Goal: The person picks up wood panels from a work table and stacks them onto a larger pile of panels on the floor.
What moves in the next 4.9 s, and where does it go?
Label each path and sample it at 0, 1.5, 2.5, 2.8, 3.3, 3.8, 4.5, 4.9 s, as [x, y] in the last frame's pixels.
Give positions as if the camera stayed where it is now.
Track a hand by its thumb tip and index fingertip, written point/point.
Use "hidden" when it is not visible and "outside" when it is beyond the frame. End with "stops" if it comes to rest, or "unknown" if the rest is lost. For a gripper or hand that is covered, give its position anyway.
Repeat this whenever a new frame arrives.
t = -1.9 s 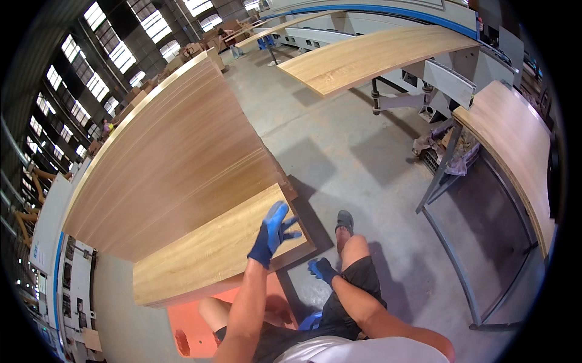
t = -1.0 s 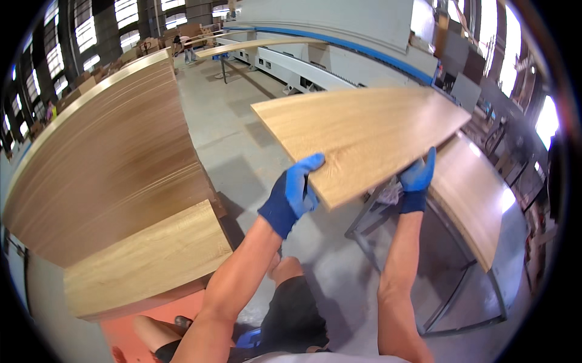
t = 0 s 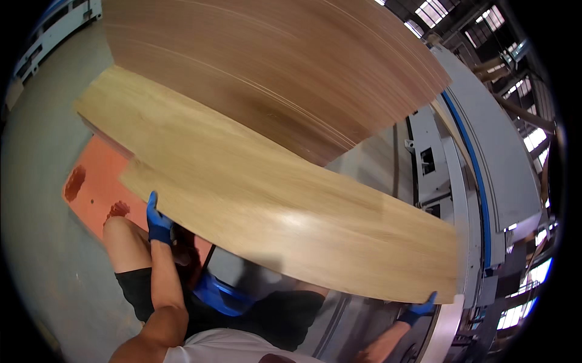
light oak wood panel: [291, 222] [210, 144] [224, 154] [224, 154] [224, 154] [224, 154] hidden hidden
light oak wood panel: [451, 127] [451, 127] [451, 127] [445, 251] [406, 230] [314, 231] [218, 161] [218, 150]
left hand: [154, 191]/[163, 184] [157, 159]/[159, 175] [378, 226]/[372, 233] [446, 263]/[438, 266] [346, 199]/[354, 198] [150, 197]/[165, 195] [165, 161]/[168, 179] [146, 150]/[148, 164]
right hand: [436, 294]/[435, 287] [294, 224]/[294, 228] [284, 243]/[276, 236] [391, 280]/[388, 268] [459, 319]/[459, 307] [449, 301]/[446, 292] [322, 236]/[329, 237] [302, 225]/[301, 229]

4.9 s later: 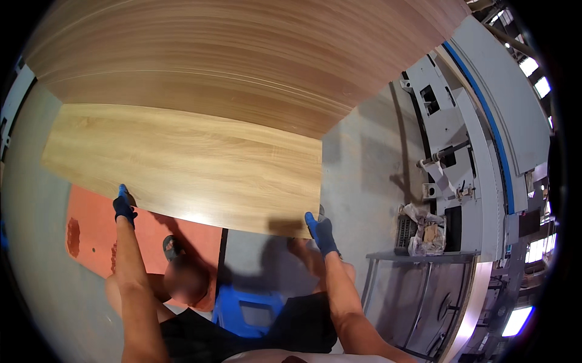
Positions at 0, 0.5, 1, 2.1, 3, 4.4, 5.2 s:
light oak wood panel: [186, 165] [184, 164] [188, 164] [200, 180] [200, 180] hidden hidden
light oak wood panel: [468, 91] [468, 91] [468, 91] [468, 91] [407, 229] [177, 163] [186, 160]
left hand: [121, 183]/[129, 195] [114, 181]/[124, 188] [111, 181]/[122, 183] [438, 218]/[431, 227] [200, 215]/[224, 195] [112, 183]/[119, 194] [117, 182]/[125, 186]
right hand: [309, 213]/[309, 215] [296, 214]/[299, 221] [288, 211]/[296, 222] [332, 248]/[323, 243] [483, 282]/[481, 270] [306, 212]/[308, 208] [287, 207]/[296, 210]

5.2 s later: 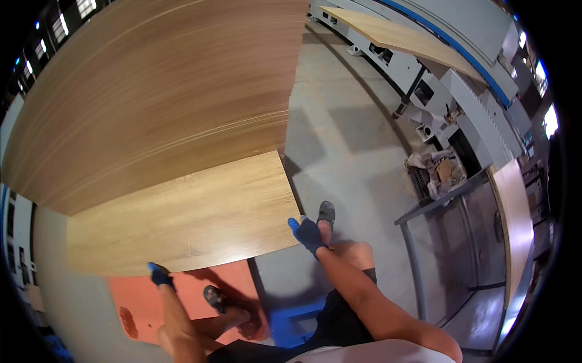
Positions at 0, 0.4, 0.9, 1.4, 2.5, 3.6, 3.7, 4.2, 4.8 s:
light oak wood panel: [405, 41] [405, 41] [405, 41] [476, 132] [243, 233] [186, 223] [189, 220] [181, 226] [181, 226]
left hand: [149, 258]/[158, 259] [240, 251]/[248, 255] [403, 152]/[406, 163] [485, 177]/[479, 166] [164, 275]/[169, 271] [147, 257]/[158, 262] [143, 259]/[155, 263] [190, 255]/[199, 259] [280, 233]/[288, 237]
right hand: [294, 219]/[305, 217] [301, 248]/[302, 249] [340, 237]/[330, 234] [510, 182]/[497, 165] [417, 192]/[407, 185] [310, 225]/[316, 227] [303, 225]/[310, 227] [292, 221]/[298, 218] [310, 263]/[301, 261]

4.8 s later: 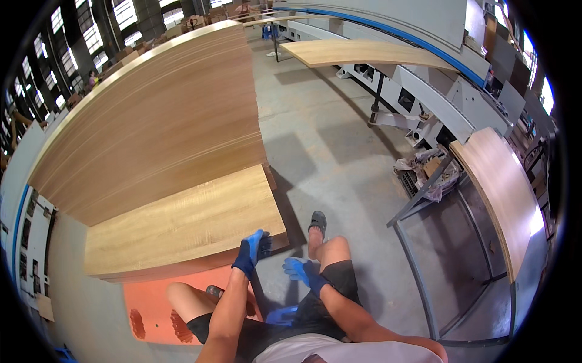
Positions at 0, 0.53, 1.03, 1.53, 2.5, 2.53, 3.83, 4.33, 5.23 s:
light oak wood panel: [368, 53] [368, 53] [413, 93] [417, 122] [215, 222] [209, 225] [171, 213] [183, 224] [183, 224]
left hand: [261, 230]/[270, 235] [296, 160]/[305, 168] [379, 110]/[382, 115] [376, 147]/[386, 148] [168, 270]/[176, 270] [170, 267]/[178, 271] [152, 266]/[160, 272] [212, 262]/[217, 265] [324, 189]/[333, 194]
right hand: [294, 261]/[287, 261] [293, 257]/[286, 256] [399, 179]/[384, 169] [486, 138]/[477, 133] [376, 184]/[368, 182] [359, 194]/[350, 194] [288, 219]/[292, 217] [300, 251]/[299, 252] [390, 189]/[374, 182]

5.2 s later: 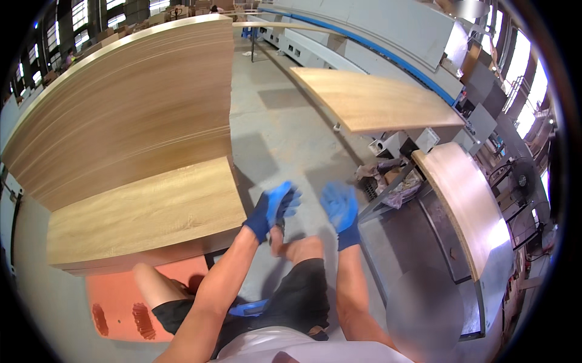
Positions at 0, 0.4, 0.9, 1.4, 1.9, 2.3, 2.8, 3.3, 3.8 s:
light oak wood panel: [377, 102] [399, 120] [299, 158] [214, 215] [151, 209] [148, 206] [149, 202] [146, 210] [146, 210]
left hand: [290, 184]/[298, 190] [373, 137]/[376, 139] [152, 200]/[165, 193] [131, 279]/[134, 272] [127, 253]/[135, 263] [114, 253]/[123, 260] [117, 251]/[128, 258] [167, 244]/[176, 251] [261, 155]/[272, 163]
right hand: [353, 189]/[338, 182] [428, 148]/[412, 137] [463, 171]/[453, 163] [403, 174]/[396, 169] [280, 205]/[283, 208] [250, 219]/[258, 219] [250, 216]/[257, 216] [256, 251]/[253, 252] [268, 242]/[259, 240]

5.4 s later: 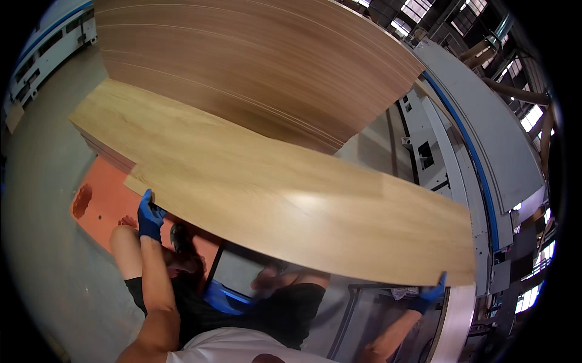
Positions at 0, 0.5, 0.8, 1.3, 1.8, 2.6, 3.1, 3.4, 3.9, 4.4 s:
light oak wood panel: [305, 213] [210, 155] [211, 148] [215, 145] [222, 153] [249, 172] stops
light oak wood panel: [448, 144] [448, 144] [448, 144] [448, 144] [448, 144] [448, 144] [448, 144] [439, 198] [448, 234] [344, 217]
left hand: [148, 190]/[155, 187] [162, 172]/[158, 188] [146, 159]/[145, 174] [134, 153]/[137, 164] [133, 155]/[138, 163] [266, 211]/[267, 219] [412, 177]/[402, 186] [436, 197]/[430, 205] [446, 249]/[444, 247] [216, 177]/[238, 177]
right hand: [437, 276]/[444, 270] [328, 238]/[334, 237] [309, 225]/[310, 231] [293, 220]/[296, 226] [291, 221]/[295, 228] [251, 265]/[250, 270] [281, 251]/[272, 246] [396, 257]/[393, 241] [470, 279]/[466, 268] [465, 302]/[461, 292]

